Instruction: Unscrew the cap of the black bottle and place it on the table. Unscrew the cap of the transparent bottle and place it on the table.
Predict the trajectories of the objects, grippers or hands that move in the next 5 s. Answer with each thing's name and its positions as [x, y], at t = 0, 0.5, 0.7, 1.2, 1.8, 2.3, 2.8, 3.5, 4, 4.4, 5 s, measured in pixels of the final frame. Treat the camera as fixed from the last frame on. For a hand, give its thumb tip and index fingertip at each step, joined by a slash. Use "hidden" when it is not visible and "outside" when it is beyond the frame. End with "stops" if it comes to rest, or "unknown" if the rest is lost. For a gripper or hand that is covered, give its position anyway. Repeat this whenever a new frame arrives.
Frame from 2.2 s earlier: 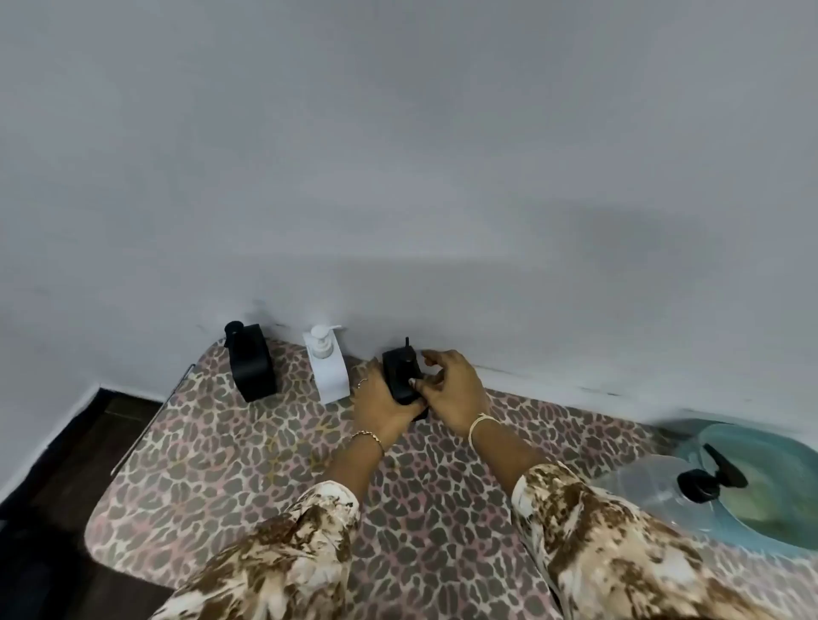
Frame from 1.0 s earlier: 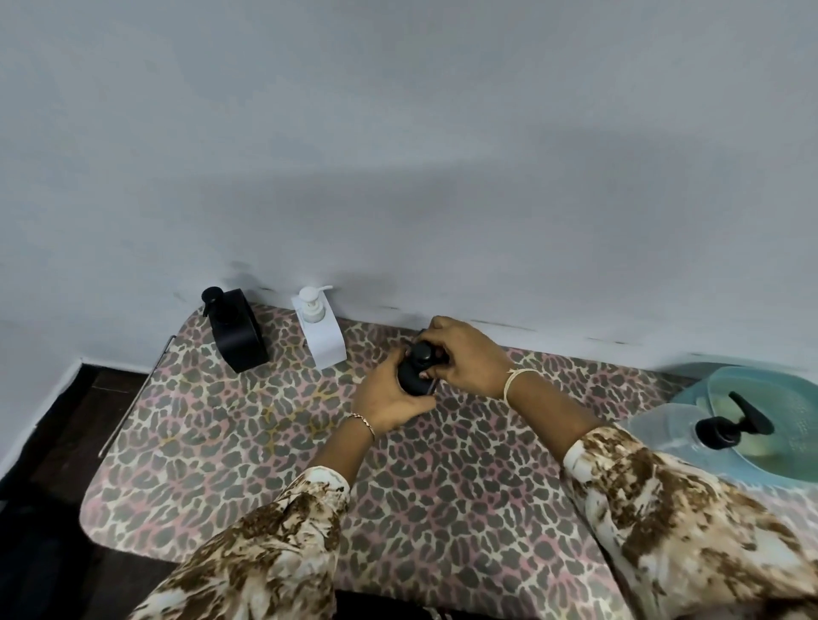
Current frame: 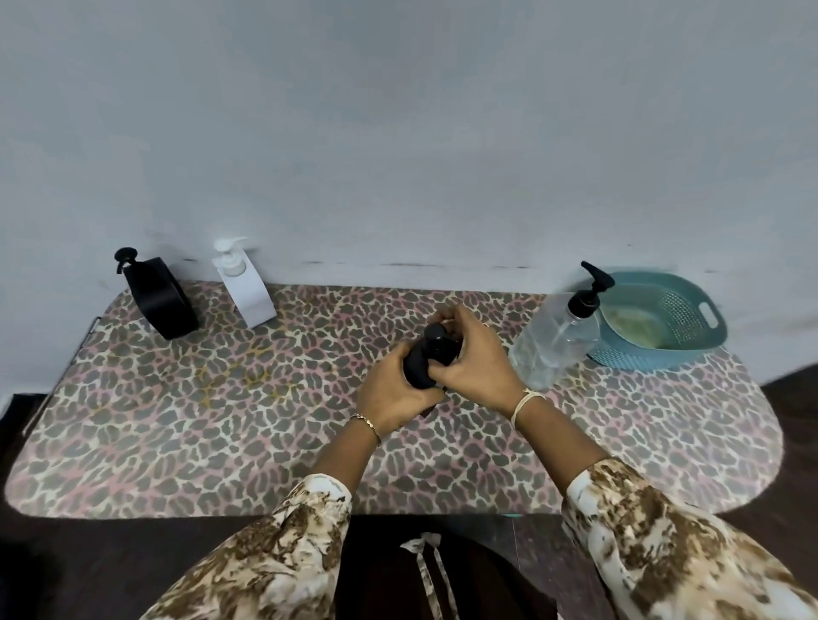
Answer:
black dispenser bottle: [422, 366] [448, 363] [444, 358] [438, 352] [440, 352] [444, 349] [437, 342] [434, 341] [425, 340] stops
black pump head with black stem: [437, 339] [467, 346] [465, 345] [463, 342] [468, 341] [472, 336] [572, 349] [529, 408] stops
left hand: [449, 393]/[433, 351] [468, 387]/[451, 354] [469, 389]/[447, 354] [472, 394]/[435, 352] [464, 404]/[436, 370] [468, 407]/[436, 373] [460, 402]/[427, 371] [465, 406]/[416, 368] [536, 376]/[508, 320] [581, 356]/[579, 312] [586, 352]/[564, 286]
right hand: [424, 366]/[434, 324] [457, 371]/[471, 343] [455, 364]/[474, 342] [449, 359]/[464, 342] [442, 358]/[464, 330] [455, 356]/[464, 331] [550, 360]/[578, 335] [515, 413]/[532, 395] [579, 333]/[613, 316] [567, 299]/[591, 297] [569, 301]/[577, 285]

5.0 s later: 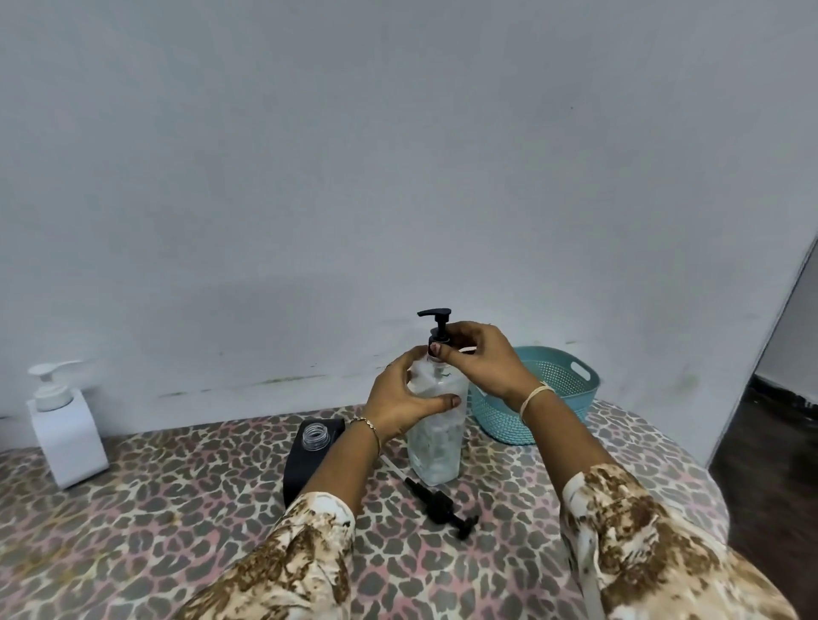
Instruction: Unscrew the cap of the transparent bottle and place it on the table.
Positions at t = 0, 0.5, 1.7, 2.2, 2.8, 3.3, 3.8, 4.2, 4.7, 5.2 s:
black pump head with long white tube: [440, 330] [440, 335] [441, 331] [440, 334] [441, 330] [498, 266] [619, 232] [579, 359] [534, 461] [533, 465]
left hand: [462, 398]/[429, 349] [462, 401]/[430, 352] [456, 400]/[435, 357] [458, 400]/[430, 350] [459, 401]/[428, 347] [456, 403]/[419, 352] [458, 402]/[421, 359] [451, 403]/[422, 359] [444, 394]/[420, 350] [433, 382]/[421, 354]
right hand: [428, 349]/[433, 338] [419, 348]/[447, 336] [413, 344]/[447, 337] [428, 352]/[443, 338] [421, 345]/[450, 339] [473, 271]/[481, 267] [588, 231]/[596, 229] [543, 353]/[562, 347] [509, 468]/[530, 457] [471, 441]/[509, 412]

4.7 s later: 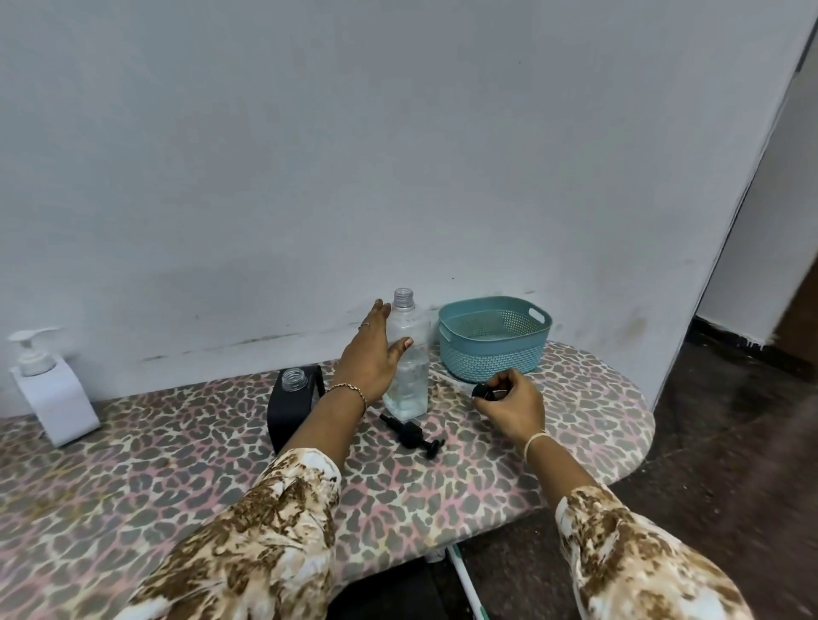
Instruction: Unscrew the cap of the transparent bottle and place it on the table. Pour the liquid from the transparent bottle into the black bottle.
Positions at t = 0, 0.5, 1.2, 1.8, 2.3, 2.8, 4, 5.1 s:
transparent plastic bottle: [408, 359] [405, 357] [404, 352] [396, 349] [371, 351] [374, 371] [379, 359] [381, 358]
left hand: [409, 337]/[385, 299] [398, 326]/[387, 303] [330, 355]/[285, 324] [326, 425]/[288, 404] [322, 423]/[285, 401] stops
right hand: [470, 400]/[488, 388] [435, 376]/[469, 351] [378, 355]/[416, 331] [375, 355]/[400, 330] [373, 376]/[371, 316] [373, 390]/[355, 332] [381, 364]/[344, 319] [378, 361]/[345, 325]

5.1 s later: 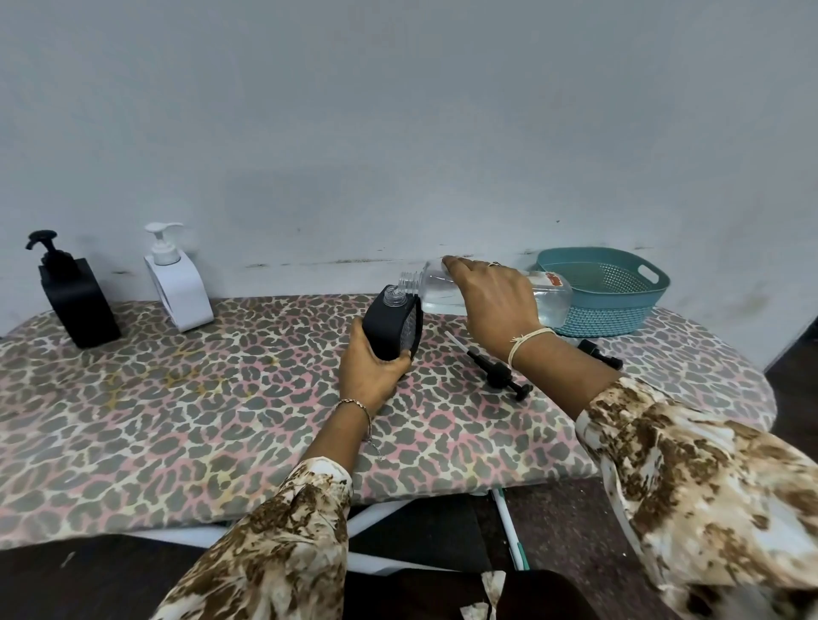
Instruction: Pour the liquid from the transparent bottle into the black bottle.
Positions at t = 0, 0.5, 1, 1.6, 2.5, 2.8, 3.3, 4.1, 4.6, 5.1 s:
left hand: [411, 352]/[379, 318] [410, 356]/[377, 319] [410, 358]/[379, 322] [411, 359]/[380, 323] [404, 366]/[378, 330] [403, 365]/[376, 332] [402, 366]/[376, 336] stops

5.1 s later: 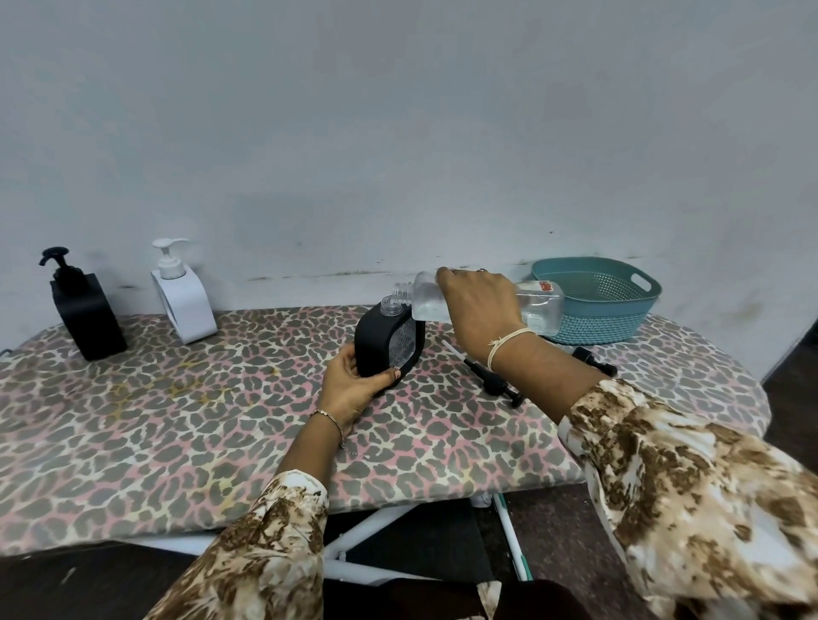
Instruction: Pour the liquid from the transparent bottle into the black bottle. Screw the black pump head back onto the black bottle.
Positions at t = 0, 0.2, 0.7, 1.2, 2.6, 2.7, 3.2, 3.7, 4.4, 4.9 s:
black pump head with black stem: [495, 384] [495, 384] [495, 384] [495, 384] [495, 384] [495, 384] [495, 384] [495, 384] [491, 333] [447, 259]
transparent plastic bottle: [481, 302] [481, 301] [480, 302] [481, 302] [480, 287] [490, 284] [518, 302] stops
right hand: [471, 300]/[449, 278] [472, 300]/[450, 277] [472, 300]/[450, 278] [471, 302]/[449, 280] [468, 297]/[483, 264] [474, 293]/[501, 262] [497, 299]/[539, 291] [488, 328]/[552, 316] [473, 343]/[490, 322] [438, 272]/[442, 260]

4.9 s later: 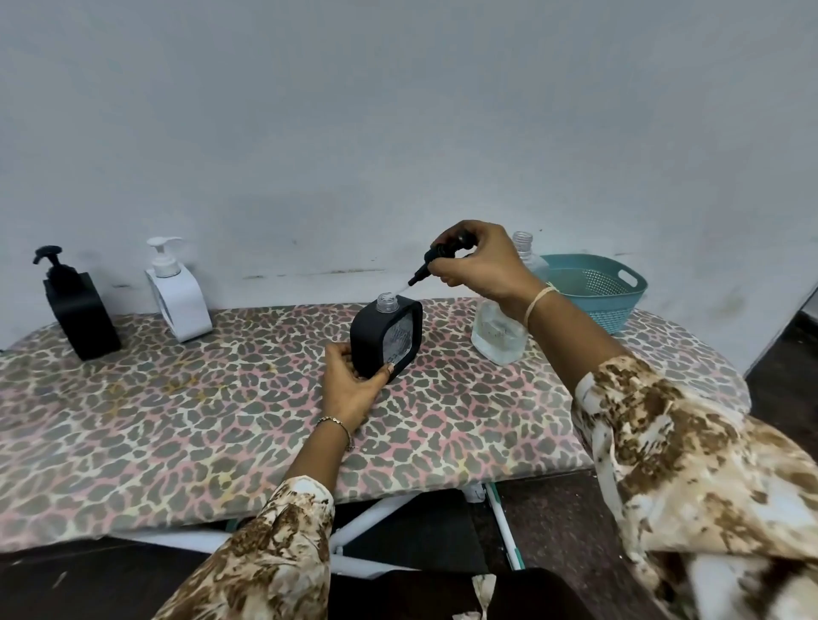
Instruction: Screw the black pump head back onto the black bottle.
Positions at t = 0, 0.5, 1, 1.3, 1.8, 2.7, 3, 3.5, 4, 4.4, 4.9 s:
black pump head with black stem: [441, 254] [393, 275] [385, 287] stops
right hand: [432, 267]/[436, 256] [391, 294]/[406, 259] [389, 293]/[384, 284] [392, 285]/[394, 283] [372, 293]/[400, 295] [384, 288]/[397, 276] [375, 289]/[397, 281] [379, 289]/[389, 286] [376, 292]/[398, 294] stops

